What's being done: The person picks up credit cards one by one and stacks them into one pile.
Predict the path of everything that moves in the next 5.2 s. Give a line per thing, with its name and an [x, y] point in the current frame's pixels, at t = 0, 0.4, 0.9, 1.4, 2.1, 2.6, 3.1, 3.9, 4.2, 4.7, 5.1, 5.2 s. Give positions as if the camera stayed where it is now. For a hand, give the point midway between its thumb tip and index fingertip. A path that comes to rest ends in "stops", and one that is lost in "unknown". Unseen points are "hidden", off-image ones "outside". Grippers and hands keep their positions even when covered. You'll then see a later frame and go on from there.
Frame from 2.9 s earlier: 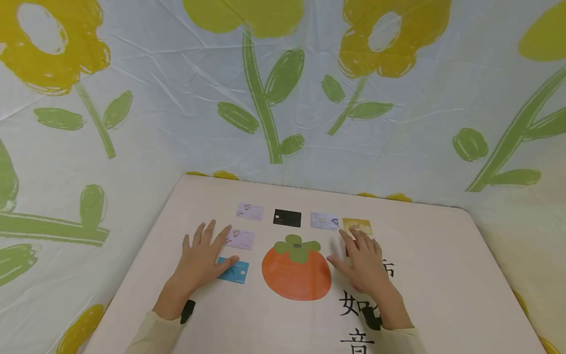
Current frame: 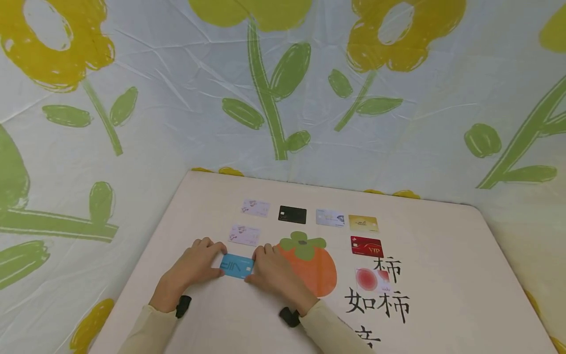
blue VIP card: [236, 266] [236, 266] [236, 267] [240, 264] [274, 257] [295, 255] [304, 253] stops
left hand: [233, 264] [232, 265] [232, 261] [236, 258] [270, 252] [292, 249] [300, 248] [301, 247] [301, 246] [300, 246] [296, 247] [293, 247]
right hand: [260, 271] [260, 266] [261, 263] [265, 260] [299, 252] [320, 249] [328, 248] stops

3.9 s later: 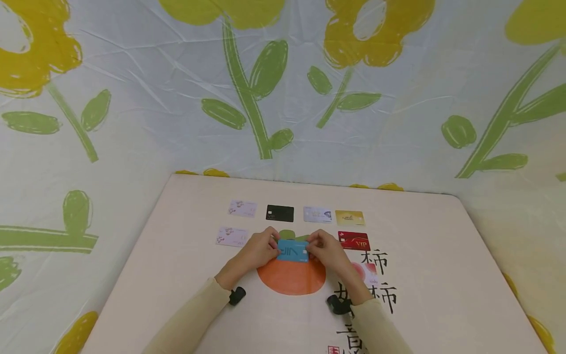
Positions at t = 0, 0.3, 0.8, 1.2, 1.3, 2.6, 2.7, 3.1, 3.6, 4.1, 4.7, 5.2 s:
left hand: [289, 246] [289, 244] [288, 245] [283, 246] [281, 246] [227, 238] [226, 236] [228, 233] stops
right hand: [317, 245] [317, 244] [317, 244] [316, 245] [315, 244] [274, 232] [268, 230] [256, 230] stops

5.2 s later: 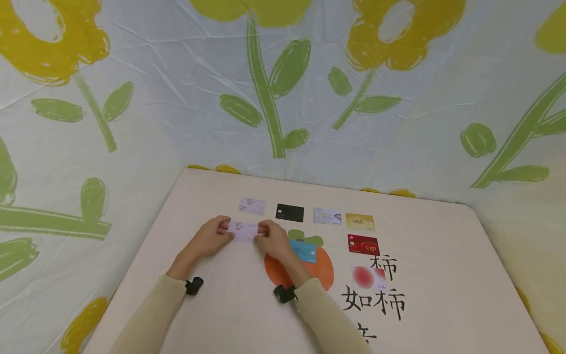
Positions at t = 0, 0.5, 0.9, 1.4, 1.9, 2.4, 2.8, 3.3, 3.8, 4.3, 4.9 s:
lilac floral card: [243, 231] [247, 230] [260, 231] [281, 236] [297, 242] [303, 246] [302, 250] stops
left hand: [240, 227] [244, 228] [256, 230] [278, 234] [294, 239] [300, 243] stops
right hand: [266, 232] [270, 230] [283, 231] [304, 236] [321, 242] [325, 245] stops

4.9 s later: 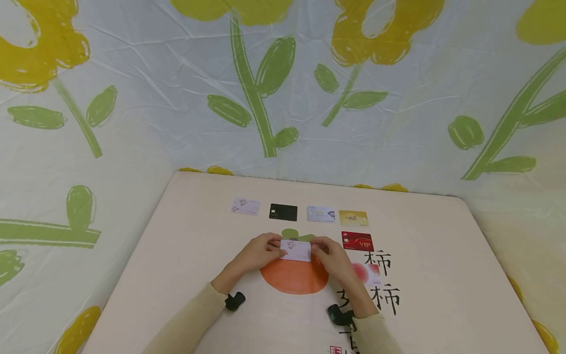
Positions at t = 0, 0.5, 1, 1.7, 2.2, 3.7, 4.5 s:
lilac floral card: [246, 206] [246, 206] [246, 206] [246, 207] [245, 207] [247, 205] [257, 208]
left hand: [293, 246] [270, 233] [245, 213] [243, 202] [242, 204] [245, 206] [253, 210]
right hand: [319, 244] [307, 231] [283, 212] [268, 204] [266, 207] [269, 205] [280, 207]

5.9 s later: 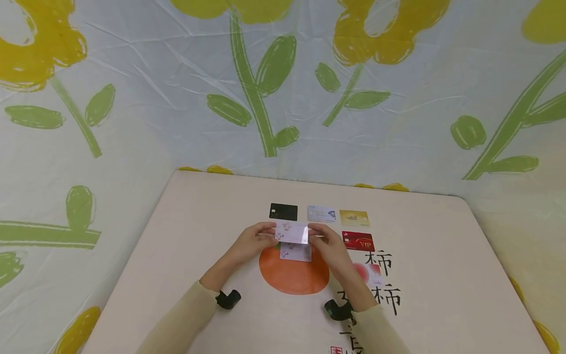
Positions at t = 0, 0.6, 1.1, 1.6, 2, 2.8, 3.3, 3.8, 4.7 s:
lilac floral card: [292, 232] [297, 245] [296, 248] stops
left hand: [287, 234] [291, 247] [293, 250] [294, 251] [293, 252] [293, 251] [293, 251] [284, 239] [280, 209]
right hand: [318, 231] [323, 243] [322, 248] [320, 249] [320, 250] [320, 249] [320, 248] [321, 237] [308, 210]

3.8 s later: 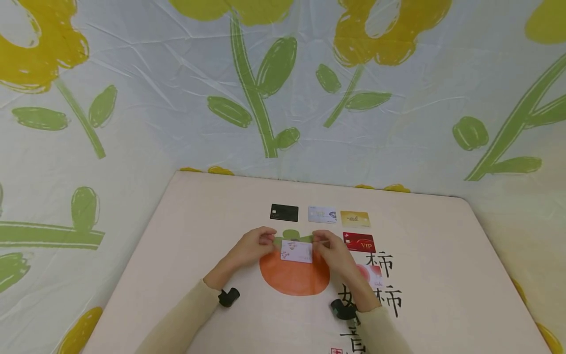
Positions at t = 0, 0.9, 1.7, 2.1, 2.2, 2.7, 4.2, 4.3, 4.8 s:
black card: [284, 212] [284, 212] [284, 212] [284, 212] [284, 212] [284, 212] [293, 224] [294, 226] [297, 238]
left hand: [285, 240] [281, 210] [280, 210] [280, 210] [280, 210] [280, 209] [290, 224] [291, 226] [292, 238]
right hand: [322, 238] [308, 210] [305, 212] [306, 212] [306, 212] [308, 210] [319, 222] [319, 224] [323, 235]

